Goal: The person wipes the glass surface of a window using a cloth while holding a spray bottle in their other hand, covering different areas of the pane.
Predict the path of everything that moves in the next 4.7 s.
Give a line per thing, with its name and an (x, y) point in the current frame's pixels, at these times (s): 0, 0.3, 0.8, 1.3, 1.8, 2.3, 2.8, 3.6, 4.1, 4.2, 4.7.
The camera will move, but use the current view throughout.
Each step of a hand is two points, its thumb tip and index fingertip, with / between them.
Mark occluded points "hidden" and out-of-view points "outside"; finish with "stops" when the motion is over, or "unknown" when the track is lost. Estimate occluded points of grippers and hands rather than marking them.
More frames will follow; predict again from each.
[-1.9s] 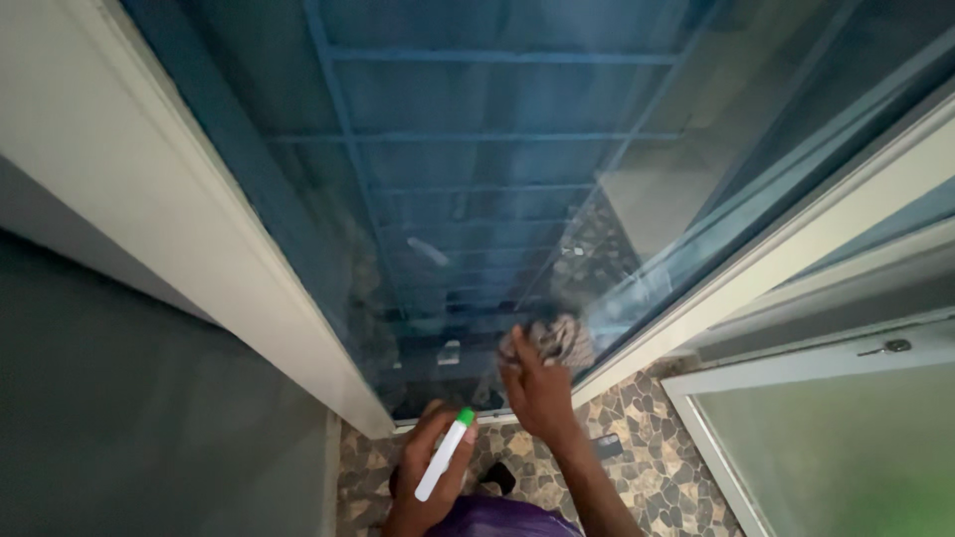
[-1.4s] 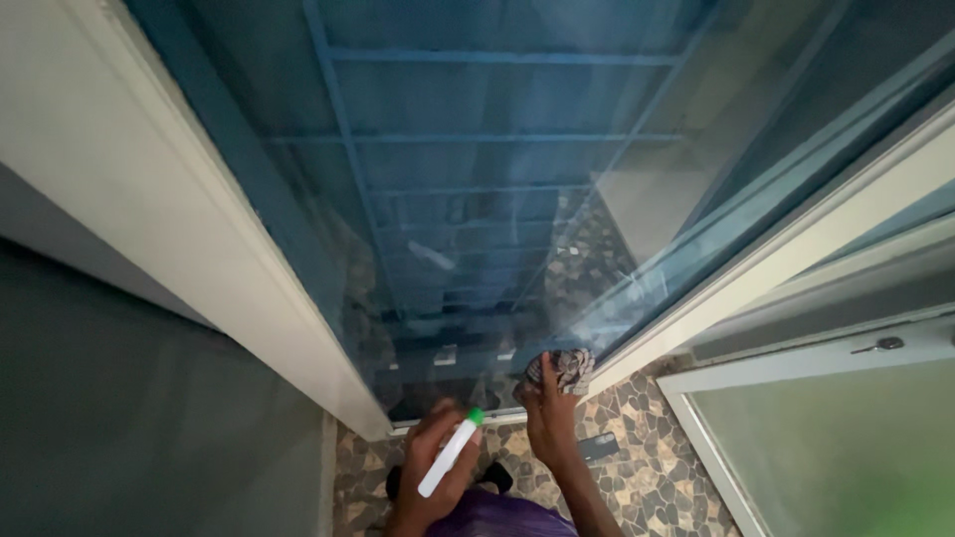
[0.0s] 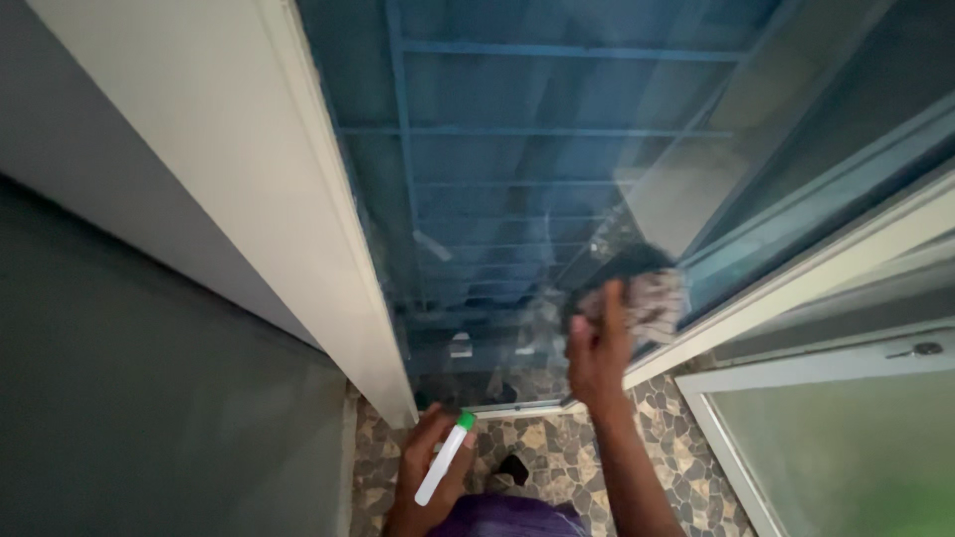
checkered cloth: (645, 306) (593, 350) (595, 326) (615, 327) (626, 324) (637, 342) (627, 356) (639, 314) (655, 327) (644, 313) (637, 328)
white spray bottle with green nozzle: (443, 462) (426, 467) (433, 467) (467, 466) (473, 457) (472, 454) (476, 458) (478, 458) (466, 458) (468, 459) (455, 467)
left hand: (470, 432)/(466, 427) (454, 434)/(450, 433) (459, 439)/(460, 435) (490, 433)/(488, 426) (498, 425)/(494, 417) (499, 425)/(493, 416) (501, 424)/(498, 416) (503, 429)/(496, 419) (490, 424)/(485, 418) (489, 425)/(486, 419) (477, 432)/(473, 429)
right hand: (582, 322)/(603, 282) (543, 360)/(559, 329) (546, 339)/(565, 302) (566, 344)/(587, 304) (572, 343)/(584, 306) (580, 356)/(582, 327) (576, 364)/(577, 332) (572, 334)/(580, 302) (584, 339)/(594, 306) (569, 330)/(582, 296) (567, 346)/(572, 311)

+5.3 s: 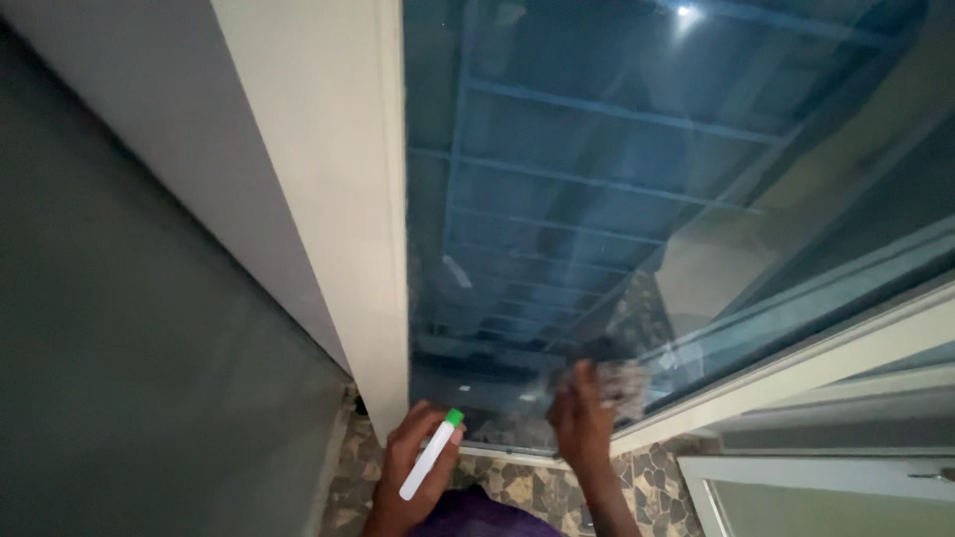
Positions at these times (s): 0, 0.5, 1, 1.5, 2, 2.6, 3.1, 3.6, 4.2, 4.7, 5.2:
checkered cloth: (618, 389) (528, 371) (476, 384) (451, 419) (439, 412) (473, 447) (490, 451) (414, 380) (428, 346) (451, 362) (476, 381)
white spray bottle with green nozzle: (430, 458) (447, 464) (465, 478) (454, 475) (451, 463) (502, 474) (523, 492) (564, 476) (569, 476) (563, 481) (573, 473)
left hand: (459, 430)/(457, 422) (479, 434)/(483, 423) (496, 457)/(498, 448) (482, 452)/(481, 432) (477, 438)/(470, 416) (507, 490)/(490, 420) (502, 476)/(494, 415) (426, 398)/(374, 373) (447, 351)/(426, 341) (478, 358)/(461, 353) (500, 385)/(493, 379)
right hand: (558, 388)/(569, 355) (504, 392)/(496, 371) (490, 409)/(493, 372) (494, 433)/(463, 411) (427, 498)/(472, 407) (464, 482)/(496, 439) (500, 498)/(509, 473) (546, 482)/(546, 417) (544, 471)/(560, 411) (554, 466)/(550, 419) (549, 471)/(564, 418)

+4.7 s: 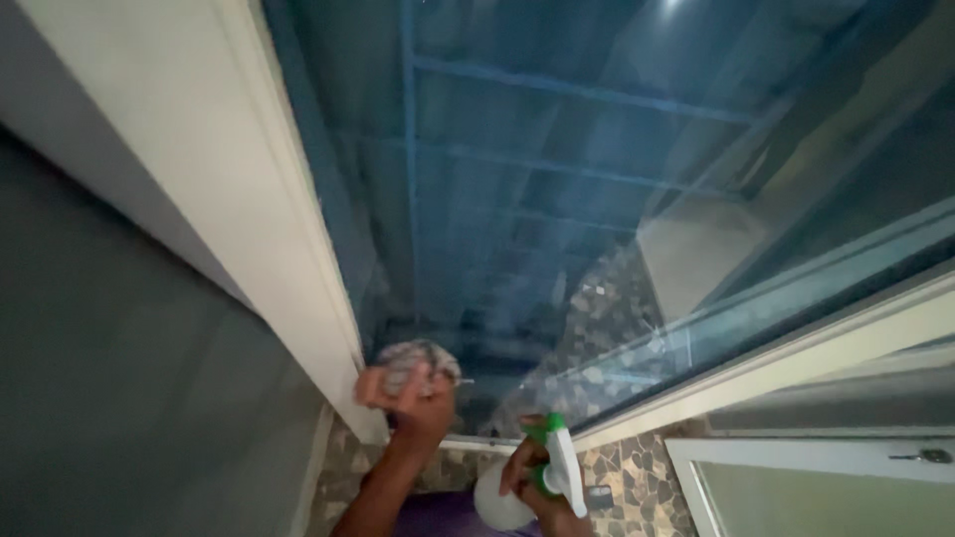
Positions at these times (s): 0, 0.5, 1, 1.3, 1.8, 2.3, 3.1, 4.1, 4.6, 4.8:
checkered cloth: (416, 367) (447, 383) (449, 383) (387, 351) (423, 369) (444, 377) (420, 321) (458, 376) (468, 360) (432, 390)
left hand: (445, 361)/(426, 358) (472, 387)/(463, 381) (480, 377)/(480, 383) (416, 350)/(409, 356) (444, 369)/(446, 381) (465, 374)/(467, 384) (454, 332)/(448, 336) (477, 368)/(479, 374) (484, 364)/(486, 368) (454, 373)/(450, 377)

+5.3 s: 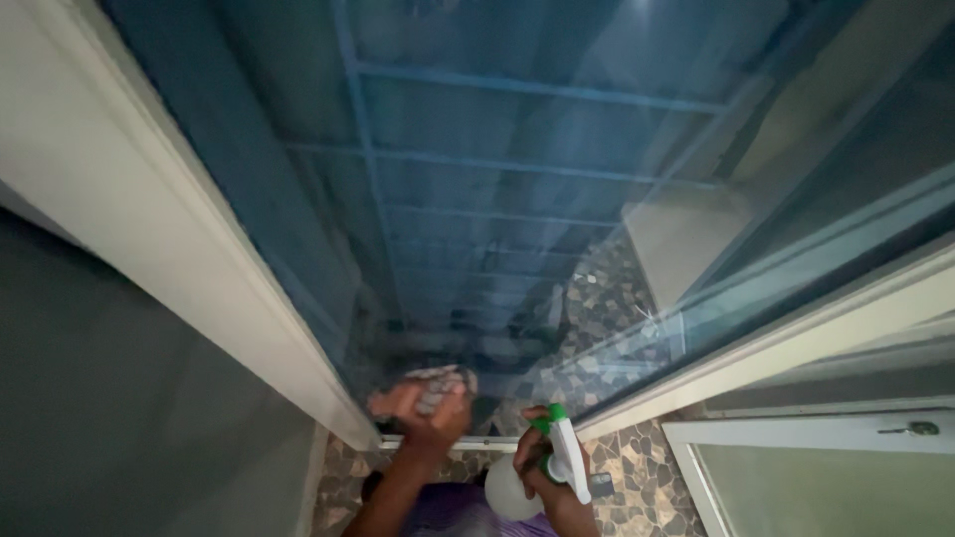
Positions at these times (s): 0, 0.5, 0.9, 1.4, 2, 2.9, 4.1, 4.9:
checkered cloth: (440, 389) (452, 373) (380, 329) (407, 351) (383, 352) (485, 363) (462, 362) (432, 343)
left hand: (456, 372)/(451, 378) (477, 369)/(482, 377) (412, 334)/(402, 342) (431, 352)/(428, 348) (411, 347)/(392, 348) (516, 364)/(528, 365) (490, 361)/(498, 362) (457, 356)/(446, 337)
right hand: (520, 471)/(527, 413) (519, 477)/(529, 416) (523, 474)/(530, 412) (527, 470)/(532, 411) (532, 467)/(543, 409) (527, 464)/(541, 407) (521, 475)/(529, 411) (544, 478)/(552, 414)

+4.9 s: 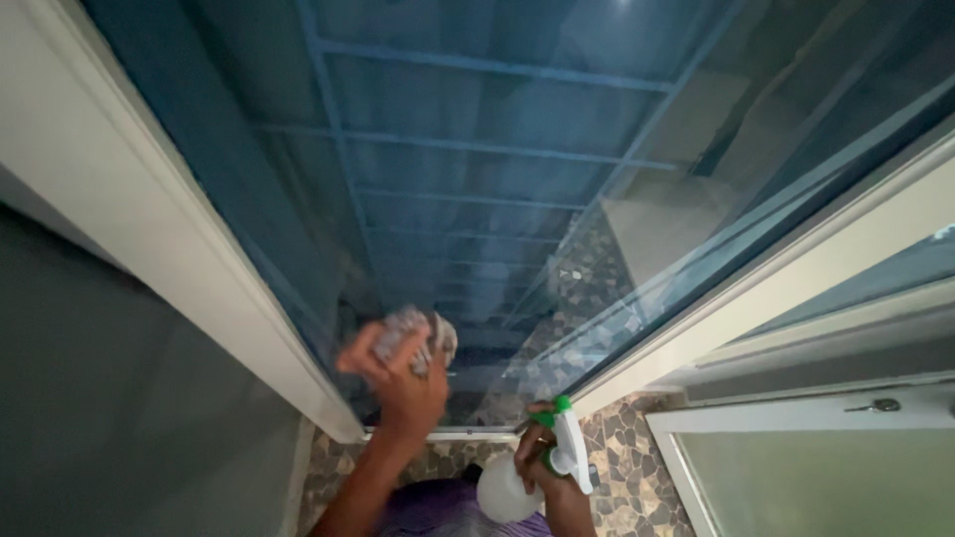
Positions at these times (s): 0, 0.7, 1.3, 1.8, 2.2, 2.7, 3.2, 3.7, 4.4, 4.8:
checkered cloth: (413, 340) (386, 316) (379, 315) (413, 339) (467, 349) (420, 328) (383, 313) (387, 332) (375, 349) (448, 366)
left hand: (439, 353)/(427, 334) (416, 320)/(391, 310) (414, 322)/(390, 311) (436, 344)/(432, 336) (495, 355)/(513, 346) (446, 332)/(433, 325) (415, 318)/(389, 314) (415, 328)/(398, 329) (404, 341)/(382, 338) (471, 363)/(478, 366)

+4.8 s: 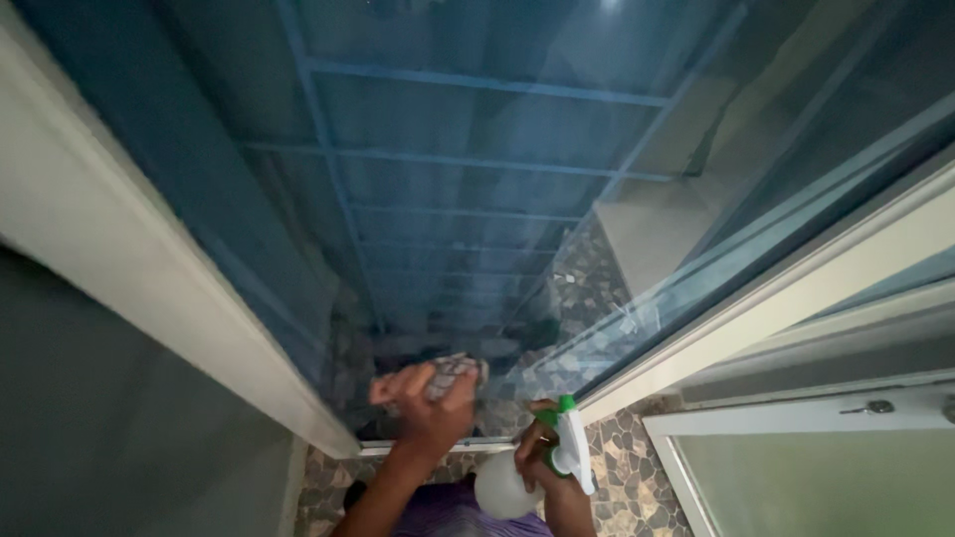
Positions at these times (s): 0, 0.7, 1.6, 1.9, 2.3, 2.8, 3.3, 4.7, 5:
checkered cloth: (446, 376) (449, 370) (404, 320) (415, 364) (456, 335) (357, 327) (342, 348) (439, 355) (387, 371)
left hand: (468, 372)/(477, 376) (478, 368)/(484, 367) (437, 327)/(424, 321) (431, 362)/(438, 357) (485, 340)/(490, 332) (384, 327)/(361, 319) (370, 345)/(350, 332) (465, 356)/(468, 362) (420, 363)/(415, 374)

